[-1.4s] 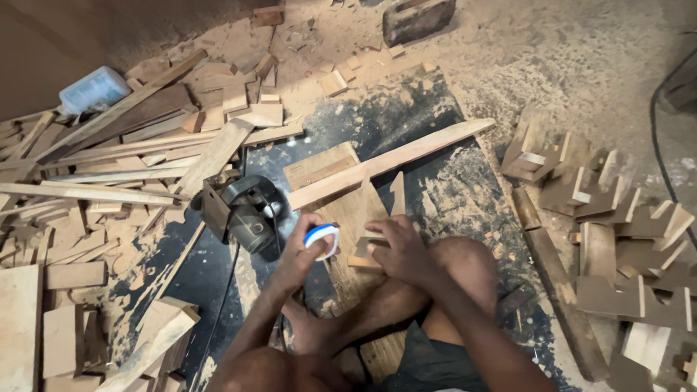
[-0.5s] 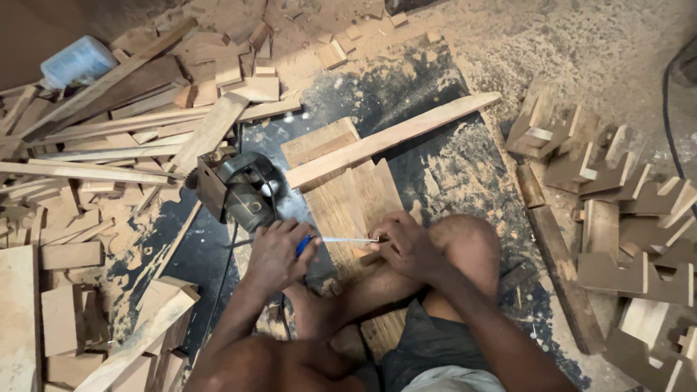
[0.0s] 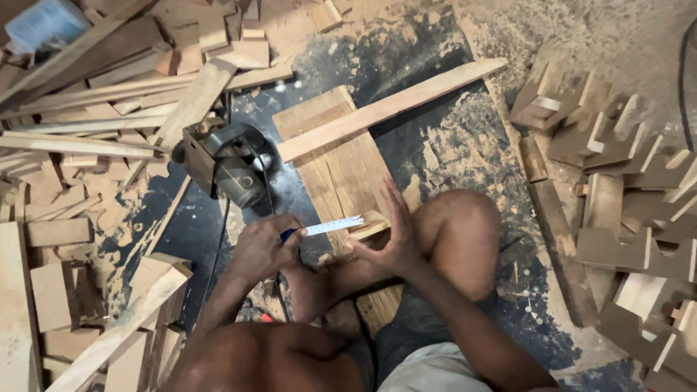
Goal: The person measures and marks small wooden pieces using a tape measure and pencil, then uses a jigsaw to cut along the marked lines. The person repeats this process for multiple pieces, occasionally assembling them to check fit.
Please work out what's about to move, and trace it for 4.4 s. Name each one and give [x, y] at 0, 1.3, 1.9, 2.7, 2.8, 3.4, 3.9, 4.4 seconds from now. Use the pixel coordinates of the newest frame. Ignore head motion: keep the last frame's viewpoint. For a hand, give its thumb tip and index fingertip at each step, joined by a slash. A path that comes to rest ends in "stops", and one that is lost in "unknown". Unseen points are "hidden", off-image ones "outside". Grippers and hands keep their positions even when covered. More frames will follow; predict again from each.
blue and white tape measure: [289, 235] [318, 244] [326, 245] [331, 243] stops
left hand: [302, 232]/[299, 229] [328, 243]/[323, 243] stops
right hand: [351, 243]/[387, 186] [353, 252]/[389, 194] [358, 254]/[396, 196] stops

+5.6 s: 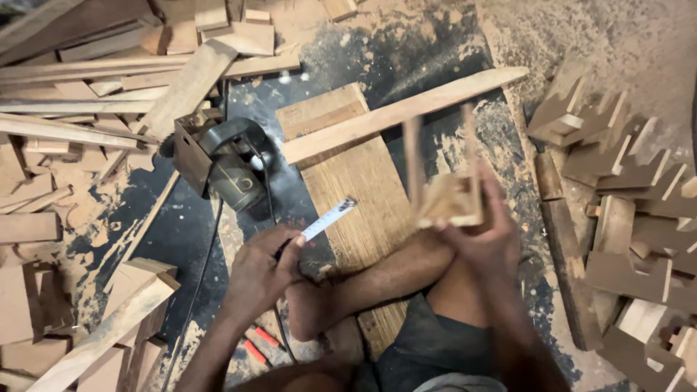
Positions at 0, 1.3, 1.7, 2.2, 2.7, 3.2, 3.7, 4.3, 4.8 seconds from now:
blue and white tape measure: [288, 247] [352, 137] [351, 135] [350, 132] stops
U-shaped wooden bracket: [446, 185] [472, 158] stops
yellow pencil: hidden hidden hidden hidden hidden hidden hidden [523, 298] [534, 285]
left hand: [300, 239]/[302, 237] [334, 147]/[343, 146] [338, 152]/[342, 157] [364, 162]/[335, 137] [370, 167]/[340, 137] [367, 172]/[336, 145] [360, 179]/[328, 147] stops
right hand: [433, 224]/[479, 171] [346, 142]/[349, 131] [343, 140]/[348, 132] [343, 137]/[344, 127] [356, 142]/[346, 125] [391, 184]/[394, 154] [512, 282]/[542, 273] [518, 299]/[532, 295] [496, 268]/[494, 261]

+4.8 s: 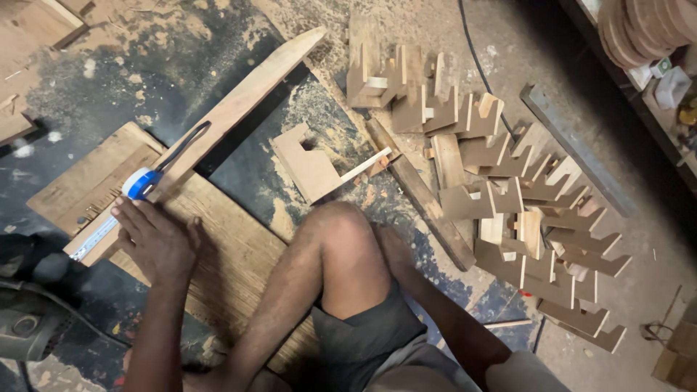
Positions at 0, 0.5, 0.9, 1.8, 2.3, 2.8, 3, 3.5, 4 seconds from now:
yellow pencil: [409, 234] [413, 218] [303, 149] [148, 160] [148, 161] [151, 161] [151, 161] [148, 161] [152, 153]
left hand: [197, 218]/[134, 200] [198, 214]/[146, 196] [200, 207]/[139, 189] [203, 205]/[149, 190] [205, 205]/[160, 192] [205, 205]/[157, 192] [204, 206]/[155, 192] [206, 204]/[159, 191] [184, 204]/[138, 189]
right hand: [375, 235]/[372, 227] [420, 213]/[419, 202] [303, 143]/[305, 144] [132, 186]/[132, 178] [133, 187]/[133, 181] [134, 186]/[138, 180] [134, 186]/[139, 180] [132, 186]/[135, 179] [122, 156]/[127, 153]

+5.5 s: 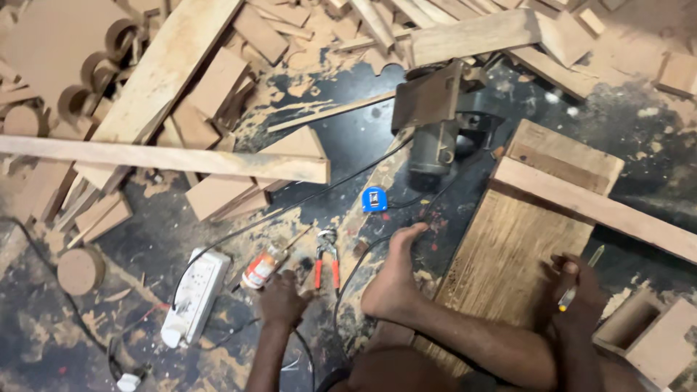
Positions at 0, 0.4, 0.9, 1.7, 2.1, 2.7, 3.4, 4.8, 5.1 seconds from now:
yellow pencil: [580, 279] [577, 287] [603, 335] outside outside outside [610, 268] [588, 219] [586, 219]
metal try square: hidden hidden hidden hidden hidden outside [566, 219] [537, 174] [535, 173]
left hand: [314, 293]/[292, 276] [329, 296]/[313, 288] [315, 329]/[311, 303] [367, 266]/[365, 245] [346, 281]/[343, 262] [484, 364]/[494, 325] [542, 250]/[539, 255] [523, 200]/[524, 208] [522, 199]/[523, 208]
right hand: [568, 265]/[565, 261] [563, 269]/[559, 268] [589, 319]/[591, 306] outside outside outside [562, 274]/[592, 245] [548, 238]/[564, 213] [545, 238]/[561, 214]

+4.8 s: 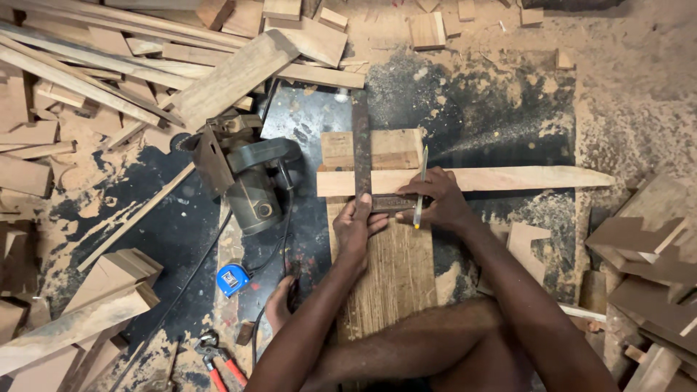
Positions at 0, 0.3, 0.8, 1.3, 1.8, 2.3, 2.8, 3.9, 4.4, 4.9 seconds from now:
yellow pencil: [420, 188] [420, 188] [420, 188] [421, 188] [421, 187] [421, 188] [421, 187] [420, 167] [371, 164] [356, 161]
metal try square: [364, 169] [362, 169] [362, 167] [363, 163] [362, 163] [363, 163] [363, 163] [364, 159] [364, 150] [363, 144]
left hand: [365, 197]/[373, 201] [364, 198]/[373, 202] [379, 223]/[364, 205] [392, 209]/[386, 181] [396, 207]/[385, 183] [392, 211]/[385, 183] [393, 210]/[387, 185] [391, 209]/[389, 184] [395, 219]/[392, 195] [398, 222]/[399, 199]
right hand: [400, 222]/[401, 192] [399, 222]/[401, 193] [398, 221]/[400, 193] [407, 218]/[403, 191] [407, 215]/[403, 190] [406, 219]/[402, 190] [409, 216]/[404, 190] [405, 165]/[400, 164] [359, 177]/[376, 183] [349, 170]/[368, 171]

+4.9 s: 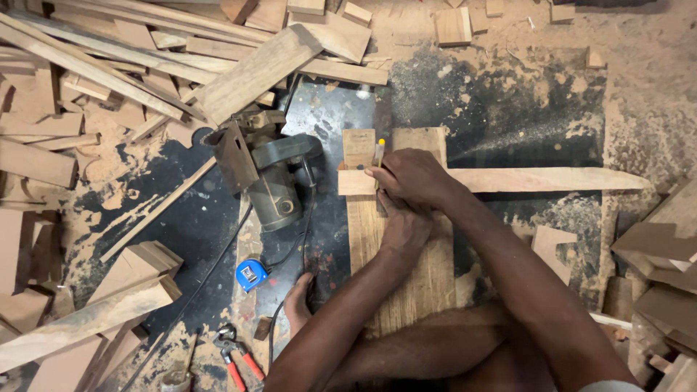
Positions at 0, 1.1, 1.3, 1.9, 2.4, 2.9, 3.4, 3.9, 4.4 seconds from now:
yellow pencil: [379, 159] [455, 240] [486, 267] hidden hidden hidden hidden hidden hidden
metal try square: [384, 142] [408, 176] [446, 192] outside hidden hidden hidden hidden hidden
dark green power saw: [265, 169] [265, 169] [265, 169] [265, 169] [265, 169] [264, 166] [276, 187] [350, 300] [384, 316]
left hand: [418, 222]/[419, 199] [426, 247]/[422, 220] [455, 279]/[460, 250] [424, 317]/[426, 302] [346, 292]/[341, 270] [283, 163]/[279, 129] [275, 196]/[277, 176] [337, 331]/[348, 317] [366, 379]/[381, 358]
right hand: [372, 168]/[391, 169] [441, 256]/[443, 225] [473, 290]/[476, 256] outside outside/[456, 382] [292, 374]/[324, 302] [416, 318]/[478, 271] [422, 330]/[410, 310] [432, 342]/[445, 313]

